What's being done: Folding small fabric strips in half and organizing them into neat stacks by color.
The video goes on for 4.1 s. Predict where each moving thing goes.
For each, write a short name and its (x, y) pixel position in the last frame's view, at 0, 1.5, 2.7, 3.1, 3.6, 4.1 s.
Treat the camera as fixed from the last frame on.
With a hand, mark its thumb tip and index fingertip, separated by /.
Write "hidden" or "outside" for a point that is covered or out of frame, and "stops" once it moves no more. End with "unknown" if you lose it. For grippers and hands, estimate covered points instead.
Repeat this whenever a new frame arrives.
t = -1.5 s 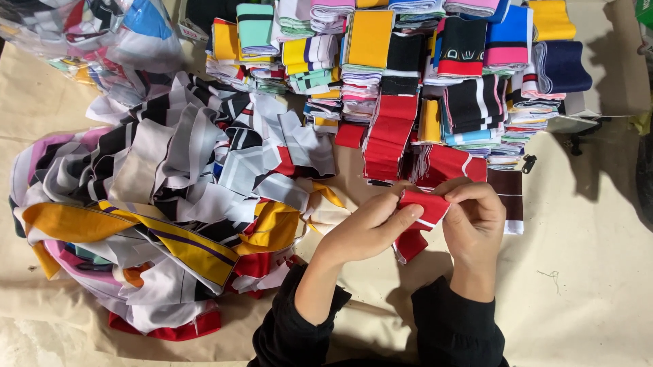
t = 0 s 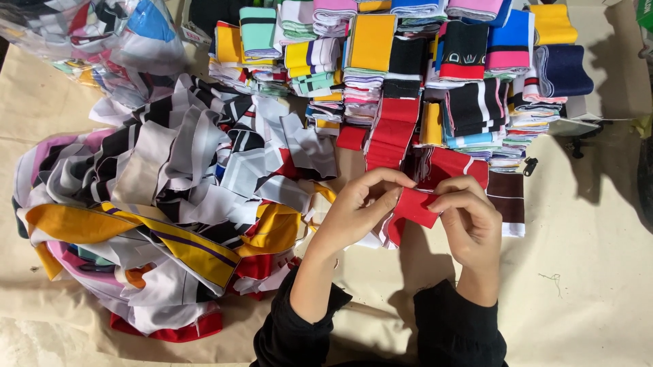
left hand: (399, 195)/(413, 184) (411, 197)/(416, 183) (397, 193)/(416, 184) (415, 214)/(419, 199) (407, 197)/(410, 180) (405, 197)/(411, 178)
right hand: (441, 201)/(430, 209) (414, 210)/(416, 200) (435, 212)/(429, 211) (437, 207)/(446, 187) (414, 212)/(418, 194) (426, 208)/(428, 198)

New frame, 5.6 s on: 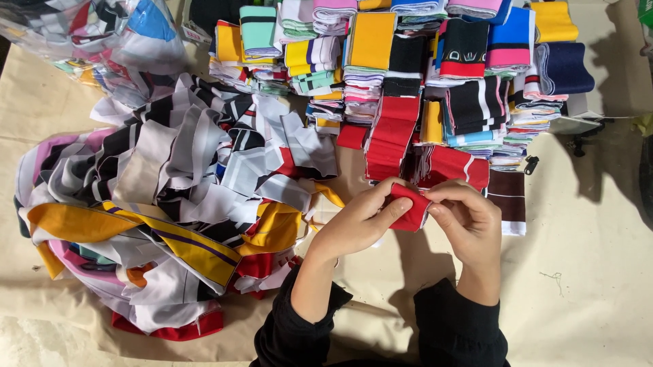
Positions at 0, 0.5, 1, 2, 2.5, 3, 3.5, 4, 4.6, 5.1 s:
red fabric strip with white trim: (411, 207) (405, 203) (410, 206) (415, 190) (414, 190) (414, 188) (414, 190) (414, 191) (425, 194) (525, 170)
left hand: (408, 201)/(414, 199) (409, 193)/(419, 182) (390, 184)/(407, 172) (405, 192)/(405, 157) (402, 192)/(403, 157) (401, 192)/(400, 157) (407, 201)/(412, 160) (413, 201)/(410, 181) (417, 206)/(417, 186) (412, 200)/(414, 170)
right hand: (428, 205)/(428, 194) (414, 216)/(424, 190) (435, 198)/(434, 197) (426, 201)/(423, 183) (425, 200)/(425, 181) (410, 211)/(425, 165) (419, 202)/(424, 170) (427, 200)/(428, 171) (438, 192)/(433, 180) (535, 177)/(530, 181)

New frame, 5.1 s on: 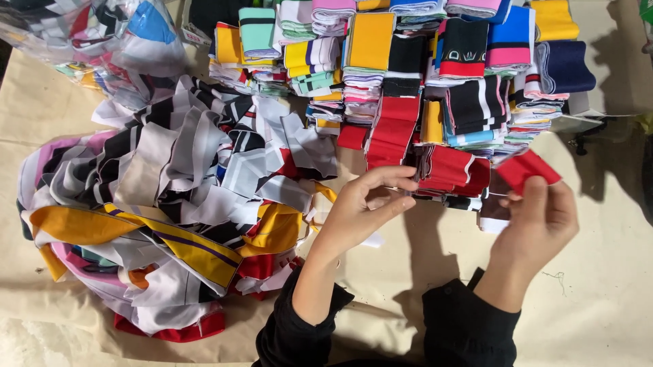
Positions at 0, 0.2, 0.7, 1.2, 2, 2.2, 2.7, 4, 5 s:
red fabric strip with white trim: (527, 170) (512, 177) (482, 168) stops
red fabric strip with white end and pale pink back: (288, 163) (288, 163) (288, 163) (288, 163) (288, 163) (288, 163) (290, 170) (356, 204) (375, 207)
left hand: (412, 202)/(414, 172) (408, 198)/(411, 171) (407, 197)/(411, 171) (403, 195)/(411, 171) (399, 193)/(407, 173) (352, 173)/(359, 165) (319, 200)/(305, 198) (389, 308)/(408, 296) (376, 197)/(393, 200)
right hand: (537, 177)/(532, 181) (528, 179)/(523, 177) (487, 169)/(496, 165) (485, 183)/(501, 161) (473, 188)/(483, 169) (530, 209)/(529, 186) (520, 210)/(510, 193) (402, 243)/(368, 230) (398, 224)/(385, 219)

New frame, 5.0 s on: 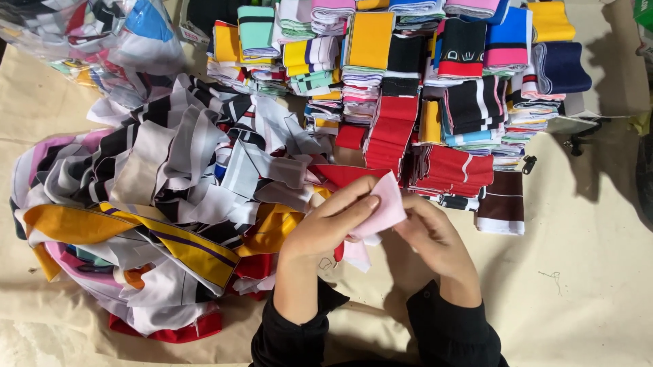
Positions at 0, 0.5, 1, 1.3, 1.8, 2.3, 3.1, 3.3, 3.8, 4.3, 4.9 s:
red fabric strip with white end and pale pink back: (375, 206) (374, 219) (419, 238) (409, 243) (403, 217) (401, 217) (349, 218) (351, 232) (392, 242) (388, 218) (385, 216)
left hand: (376, 196)/(392, 199) (381, 251)/(381, 195) (388, 239)/(401, 212) (402, 261)/(414, 251) (406, 230)/(416, 205) (423, 236)/(425, 202) (346, 169)/(339, 153) (333, 192)/(315, 190) (395, 274)/(397, 231) (390, 225)/(401, 216) (384, 213)/(383, 225)
right hand: (397, 223)/(385, 218) (401, 217)/(398, 213) (470, 234)/(471, 218) (445, 223)/(443, 215) (392, 229)/(405, 212) (412, 229)/(419, 221) (386, 256)/(380, 253) (395, 246)/(381, 235) (397, 219)/(388, 219) (406, 206)/(388, 213) (398, 208)/(395, 204)

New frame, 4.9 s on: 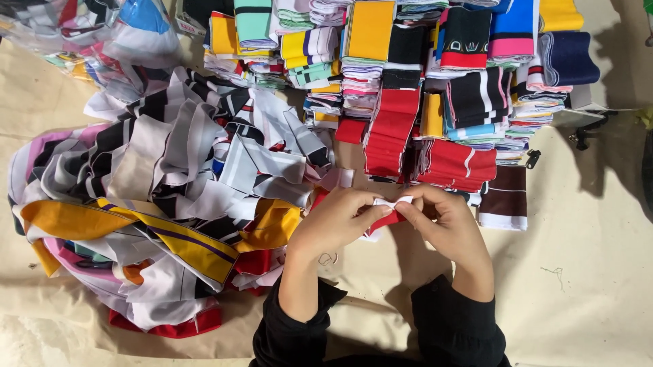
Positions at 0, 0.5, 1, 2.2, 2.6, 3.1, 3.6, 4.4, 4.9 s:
red fabric strip with white end and pale pink back: (387, 214) (383, 210) (389, 210) (403, 225) (394, 227) (396, 227) (395, 229) (395, 227) (398, 221)
left hand: (385, 210)/(384, 223) (388, 208)/(384, 202) (392, 205)/(387, 203) (413, 229)/(409, 204) (397, 195)/(404, 182) (391, 189)/(407, 176) (404, 195)/(408, 177) (405, 210)/(404, 174) (403, 197)/(406, 184)
right hand: (400, 205)/(397, 201) (405, 203)/(400, 206) (405, 210)/(403, 204) (443, 190)/(442, 186) (412, 199)/(414, 196) (410, 206)/(410, 205) (413, 199)/(408, 203) (422, 206)/(425, 201) (422, 200)/(426, 196)

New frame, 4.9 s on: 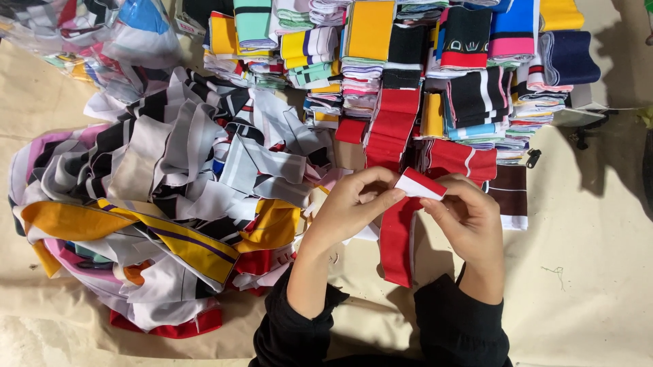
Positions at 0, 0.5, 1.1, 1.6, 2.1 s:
red fabric strip with white end and pale pink back: (399, 220) (399, 217) (397, 211) (392, 212) (400, 201)
left hand: (404, 196)/(407, 184) (395, 193)/(405, 178) (394, 178)/(410, 174) (394, 185)/(406, 171) (397, 191)/(402, 176)
right hand: (423, 200)/(428, 196) (433, 197)/(422, 200) (433, 190)/(426, 197) (419, 197)/(419, 168) (415, 186)/(405, 173)

